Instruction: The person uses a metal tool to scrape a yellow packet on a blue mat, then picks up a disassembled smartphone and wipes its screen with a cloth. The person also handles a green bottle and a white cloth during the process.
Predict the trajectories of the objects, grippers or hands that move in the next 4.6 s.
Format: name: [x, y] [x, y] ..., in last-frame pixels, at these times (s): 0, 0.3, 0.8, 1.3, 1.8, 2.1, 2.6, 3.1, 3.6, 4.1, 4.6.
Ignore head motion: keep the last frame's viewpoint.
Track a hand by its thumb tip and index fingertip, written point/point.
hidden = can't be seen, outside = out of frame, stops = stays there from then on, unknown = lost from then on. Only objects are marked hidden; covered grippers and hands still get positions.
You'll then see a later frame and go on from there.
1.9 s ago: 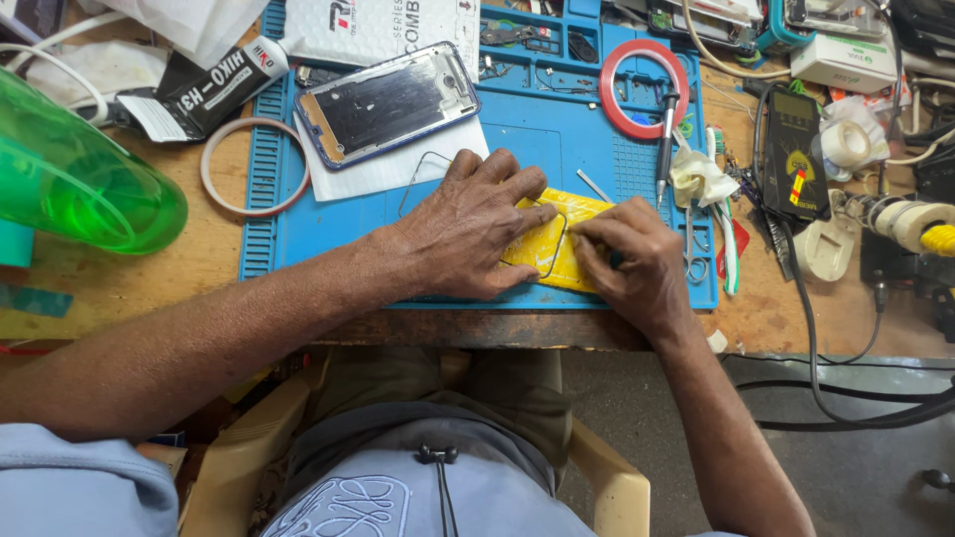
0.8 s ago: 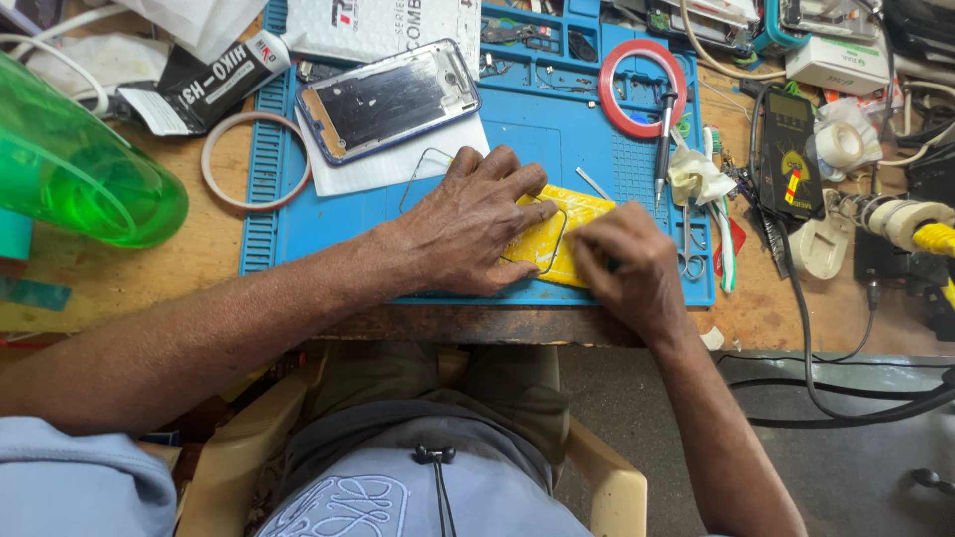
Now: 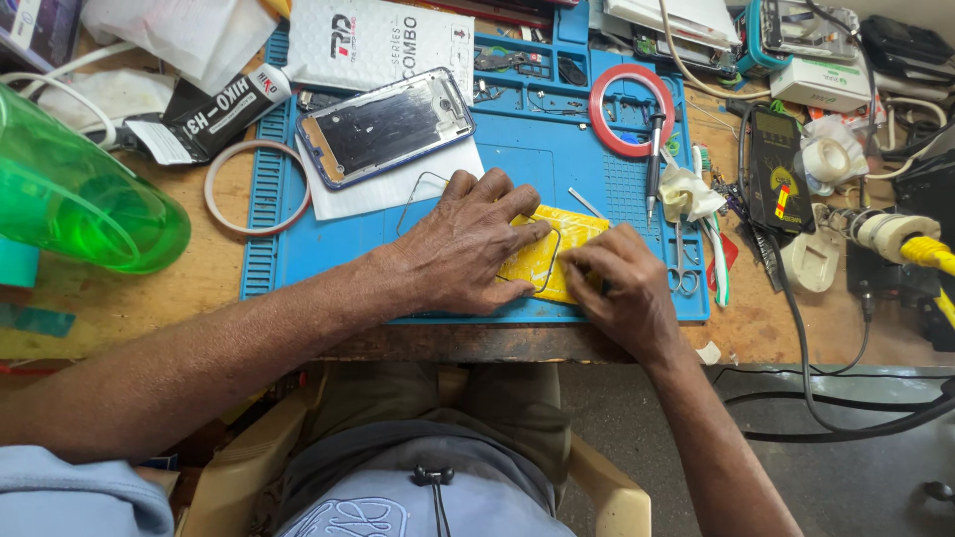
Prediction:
thin black phone bezel frame: [555, 251] [553, 251] [551, 249] [552, 250] [549, 243] [548, 238] stops
yellow packet: [543, 254] [541, 254] [534, 251] [535, 252] [534, 246] stops
small metal scraper blade: [560, 258] [550, 276] [553, 264] [549, 278] [571, 253] [564, 247] [553, 244] [557, 244] [549, 262] stops
left hand: [519, 294]/[543, 227] [517, 294]/[540, 224] [515, 291]/[538, 224] [518, 294]/[538, 223] [518, 288]/[538, 220] [520, 278]/[531, 209] stops
right hand: [565, 264]/[568, 251] [560, 278]/[562, 265] [559, 280]/[560, 269] [557, 276]/[559, 270] [580, 262]/[582, 254] [568, 259]/[571, 248] [563, 255]/[561, 242] [555, 258]/[558, 252] stops

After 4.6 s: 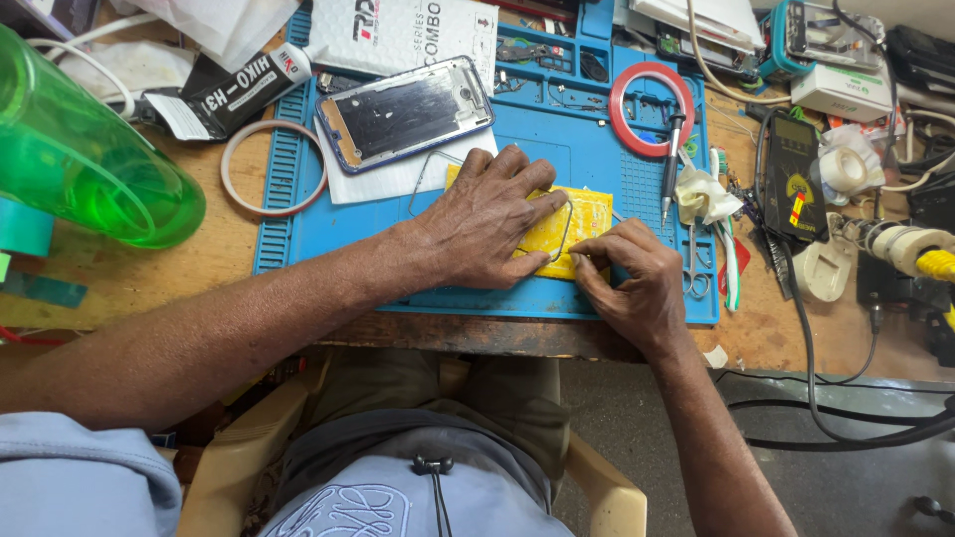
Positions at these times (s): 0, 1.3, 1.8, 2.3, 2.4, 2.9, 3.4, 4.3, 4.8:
small metal scraper blade: [570, 251] [563, 252] [585, 243] [591, 244] [593, 239] [581, 240] [588, 234] [570, 250] [581, 230]
left hand: [538, 264]/[556, 197] [540, 262]/[558, 193] [548, 267]/[551, 184] [554, 269]/[583, 191] [551, 275]/[580, 222] [547, 269]/[574, 220] [553, 267]/[572, 205] stops
right hand: [577, 257]/[578, 249] [567, 265]/[571, 258] [593, 248]/[592, 244] [598, 246]/[597, 241] [599, 244]/[598, 238] [587, 251]/[590, 242] [601, 240]/[602, 233] [585, 250]/[585, 248] [585, 244]/[587, 235]

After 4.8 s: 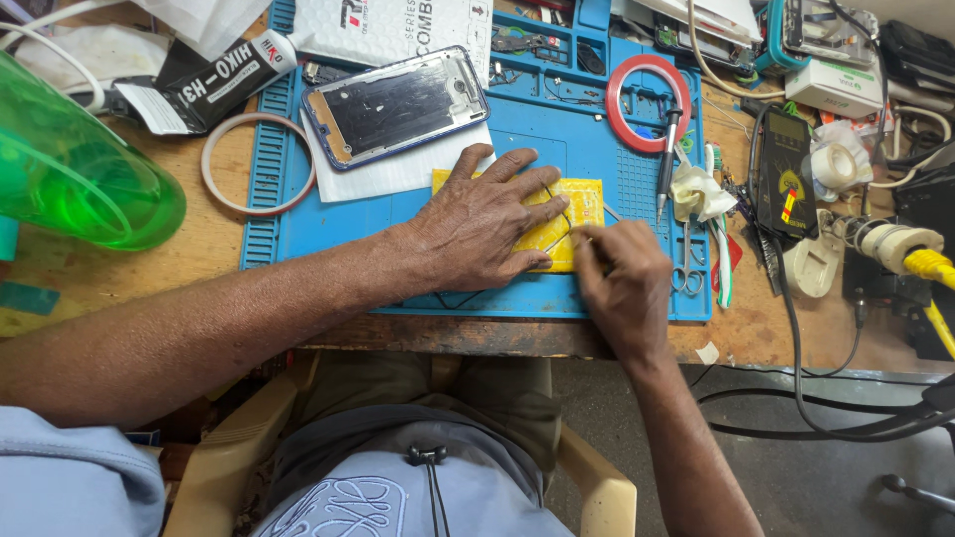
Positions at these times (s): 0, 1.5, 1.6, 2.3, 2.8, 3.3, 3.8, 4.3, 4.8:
thin black phone bezel frame: [561, 212] [560, 215] [557, 216] [560, 240] [563, 238] [557, 226] [558, 237] stops
yellow packet: [540, 233] [543, 236] [541, 236] [544, 250] [542, 245] [535, 244] [538, 246] [532, 249] [538, 254]
small metal scraper blade: [571, 230] [609, 215] [611, 220] [614, 276] stops
crumpled white cloth: [700, 194] [700, 194] [700, 194] [728, 214] [597, 295] [570, 249] [607, 216] [565, 266] [602, 251]
left hand: [541, 271]/[558, 205] [535, 268]/[563, 206] [531, 266]/[573, 205] [521, 284]/[542, 204] [517, 288]/[541, 202] [525, 288]/[546, 201] [513, 284]/[551, 204] [511, 284]/[547, 208] [507, 285]/[537, 218]
right hand: [574, 243]/[576, 234] [613, 228]/[612, 217] [621, 241]/[616, 227] [721, 218]/[724, 203] [612, 290]/[597, 277] [562, 248]/[568, 241] [618, 229]/[614, 219] [558, 248]/[565, 240] [596, 252]/[595, 239]

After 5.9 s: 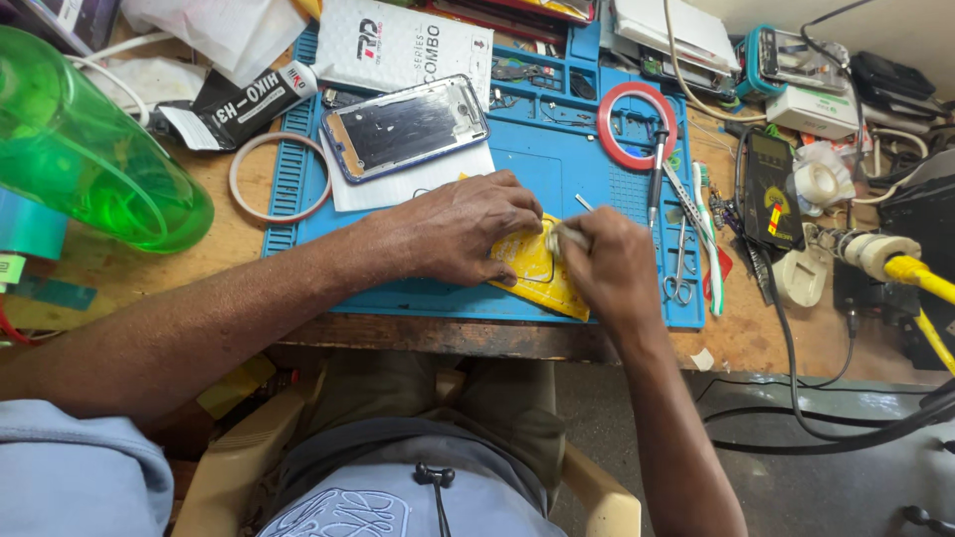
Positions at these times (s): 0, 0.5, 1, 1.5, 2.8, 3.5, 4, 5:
thin black phone bezel frame: [551, 265] [551, 238] [550, 235] [549, 297] [566, 268] [581, 271] [571, 276] [611, 241]
yellow packet: [531, 260] [534, 251] [537, 257] [528, 263] [510, 256] stops
crumpled white cloth: [561, 237] [565, 260] [576, 279] [561, 239] [659, 267] [665, 246] [659, 273] [682, 267]
left hand: [504, 286]/[531, 237] [517, 274]/[531, 215] [517, 273]/[556, 246] [527, 307]/[540, 234] [586, 221]/[596, 196] [600, 195]/[591, 187] [620, 194]/[604, 200] [600, 225]/[607, 220]
right hand: [563, 235]/[565, 226] [560, 281]/[552, 266] [580, 297]/[577, 275] [564, 260]/[559, 239] [687, 272]/[686, 251] [638, 225]/[641, 229] [633, 245]/[637, 246] [611, 284]/[601, 288]

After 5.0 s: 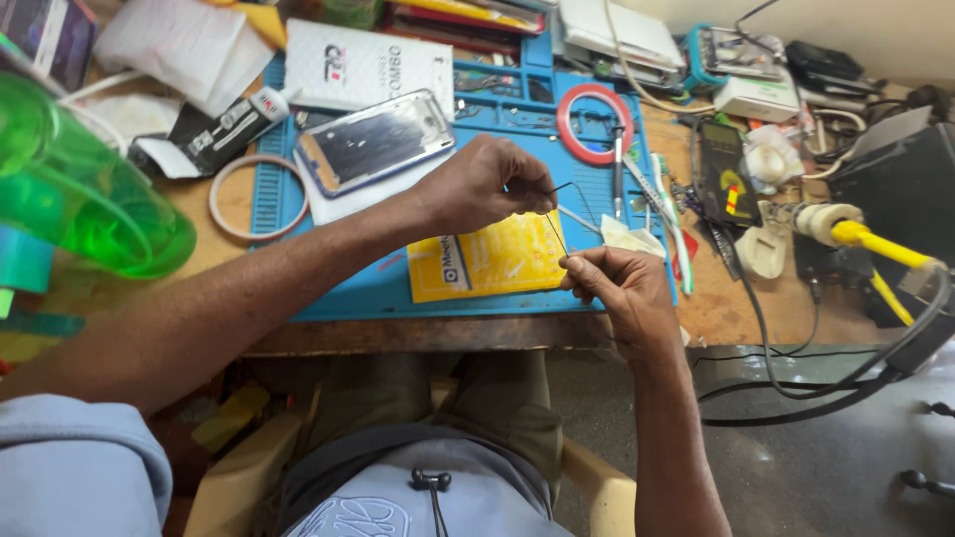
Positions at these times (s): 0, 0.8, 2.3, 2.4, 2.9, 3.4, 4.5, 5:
thin black phone bezel frame: [564, 224] [497, 241] [476, 234] [475, 236] [480, 242] [463, 251] [467, 236] [468, 231]
small metal scraper blade: [580, 266] [580, 266] [446, 269] [444, 267] [447, 273] [471, 260] [451, 268] [468, 255]
crumpled white cloth: [630, 239] [605, 231] [611, 236] stops
left hand: [549, 209]/[556, 204] [427, 261]/[417, 253] [419, 279]/[400, 273] [418, 278]/[401, 272] [421, 283]/[399, 281] [413, 283]/[401, 277] [406, 285]/[404, 283] [403, 288]/[403, 283]
right hand: [571, 265]/[564, 271] [582, 252]/[584, 229] [459, 293]/[452, 270] [458, 292]/[451, 269] [463, 291]/[457, 267] [478, 284]/[474, 266] [456, 270]/[452, 256] [462, 266]/[457, 249]

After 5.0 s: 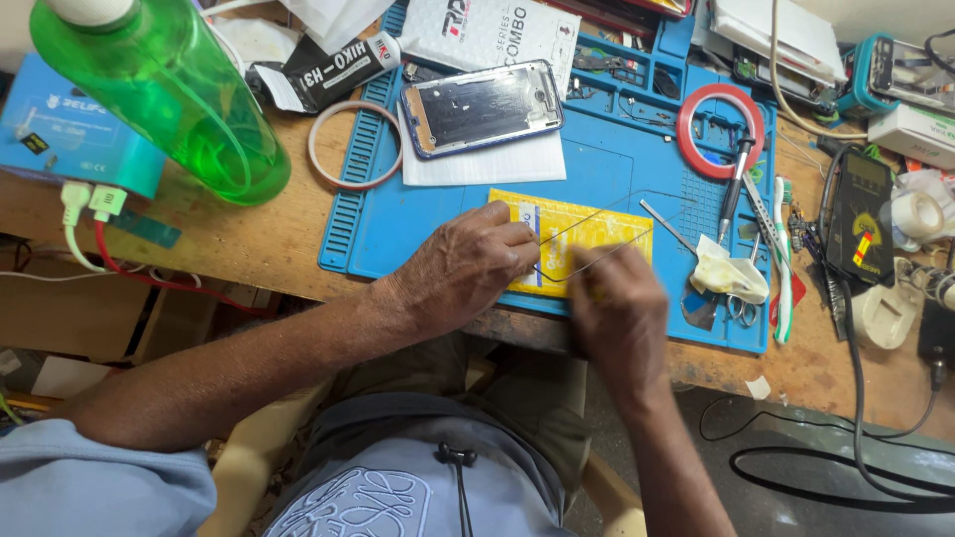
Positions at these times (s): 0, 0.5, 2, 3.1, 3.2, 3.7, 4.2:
thin black phone bezel frame: [597, 228] [582, 222] [626, 243] [570, 291] [559, 279] [579, 246] [558, 223]
small metal scraper blade: [576, 251] [579, 229] [661, 263] [661, 263] [661, 263] [659, 252] [660, 249]
left hand: [512, 268]/[514, 264] [514, 268]/[511, 265] [533, 244]/[541, 222] [596, 341]/[584, 367] [583, 346]/[574, 371] [515, 291]/[530, 199] [497, 263]/[521, 182]
right hand: [575, 262]/[575, 243] [579, 265]/[578, 249] [670, 299]/[664, 290] [651, 305]/[638, 310] [662, 306]/[649, 310] [665, 260]/[656, 273] [673, 273]/[674, 262]

